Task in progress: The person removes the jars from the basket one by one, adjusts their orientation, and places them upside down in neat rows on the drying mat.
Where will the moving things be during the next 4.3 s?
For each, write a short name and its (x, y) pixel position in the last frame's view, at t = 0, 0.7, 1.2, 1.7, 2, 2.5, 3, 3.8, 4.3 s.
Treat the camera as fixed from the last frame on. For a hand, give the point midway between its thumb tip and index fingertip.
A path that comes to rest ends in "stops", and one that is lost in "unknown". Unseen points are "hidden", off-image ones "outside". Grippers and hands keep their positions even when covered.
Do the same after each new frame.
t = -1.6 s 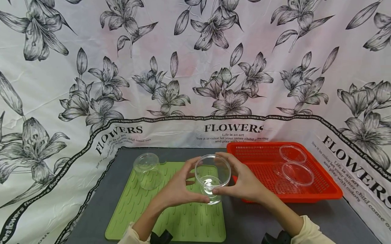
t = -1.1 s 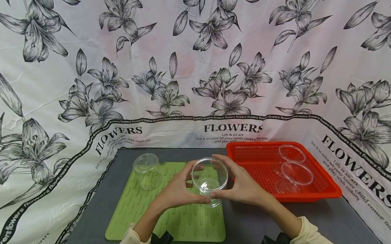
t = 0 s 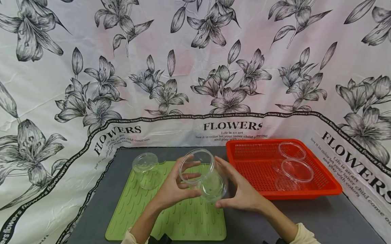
clear plastic jar: (203, 176) (204, 174) (204, 175) (207, 176) (206, 178) (205, 184) (204, 188) (200, 187) (200, 183)
left hand: (200, 170) (197, 168) (195, 169) (191, 167) (196, 168) (205, 176) (205, 187) (203, 185) (200, 181)
right hand: (219, 179) (218, 180) (218, 179) (220, 179) (219, 181) (216, 185) (214, 187) (213, 186) (217, 179)

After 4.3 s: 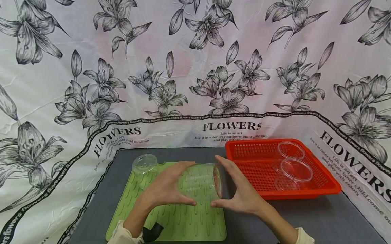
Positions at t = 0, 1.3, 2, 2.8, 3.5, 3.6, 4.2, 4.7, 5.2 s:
clear plastic jar: (199, 184) (202, 182) (201, 183) (196, 177) (193, 175) (192, 174) (185, 172) (181, 170) (176, 170)
left hand: (199, 181) (200, 183) (197, 184) (135, 183) (131, 184) (132, 186) (134, 189) unknown
right hand: (216, 179) (217, 177) (210, 179) (204, 172) (200, 170) (198, 169) (192, 164) (186, 162) (182, 164)

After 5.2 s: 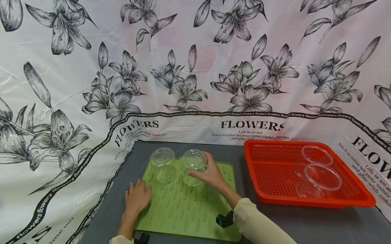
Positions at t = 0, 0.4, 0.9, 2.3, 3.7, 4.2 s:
right hand: (199, 160) (197, 160) (197, 159) (211, 157) (231, 154) (240, 154)

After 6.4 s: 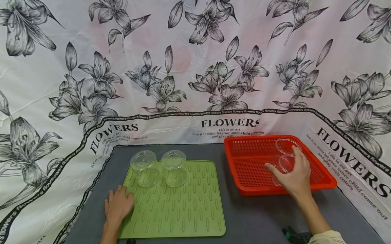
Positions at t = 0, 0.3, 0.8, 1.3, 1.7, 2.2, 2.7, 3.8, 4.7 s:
clear plastic jar: (289, 171) (289, 171) (289, 171) (290, 171) (290, 171) (289, 168) (285, 164) (282, 158) (270, 156)
right hand: (281, 154) (292, 156) (298, 162) (299, 166) (298, 167) (297, 162) (295, 156) (294, 151) (278, 149)

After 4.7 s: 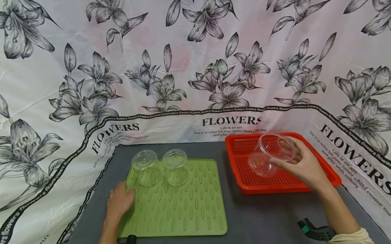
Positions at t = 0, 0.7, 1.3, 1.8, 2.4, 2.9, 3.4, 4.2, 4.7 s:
clear plastic jar: (271, 155) (258, 157) (248, 158) (236, 161) (221, 167) (214, 172) (212, 173) (207, 169) (208, 169)
left hand: (133, 182) (153, 164) (183, 163) (199, 166) (211, 169) (214, 173) (212, 173) (205, 166) (207, 168)
right hand: (279, 147) (265, 148) (255, 149) (242, 154) (227, 160) (218, 166) (217, 166) (222, 170) (222, 171)

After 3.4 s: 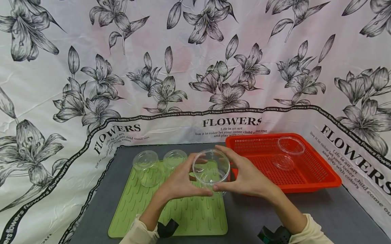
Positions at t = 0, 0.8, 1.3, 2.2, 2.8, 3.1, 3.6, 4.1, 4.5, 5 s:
left hand: (212, 173) (206, 166) (207, 168) (200, 161) (208, 162) (211, 165) (211, 171) (209, 172) (204, 169) (200, 166)
right hand: (217, 165) (222, 169) (222, 170) (222, 171) (221, 173) (220, 175) (219, 177) (221, 175) (227, 172) (230, 173)

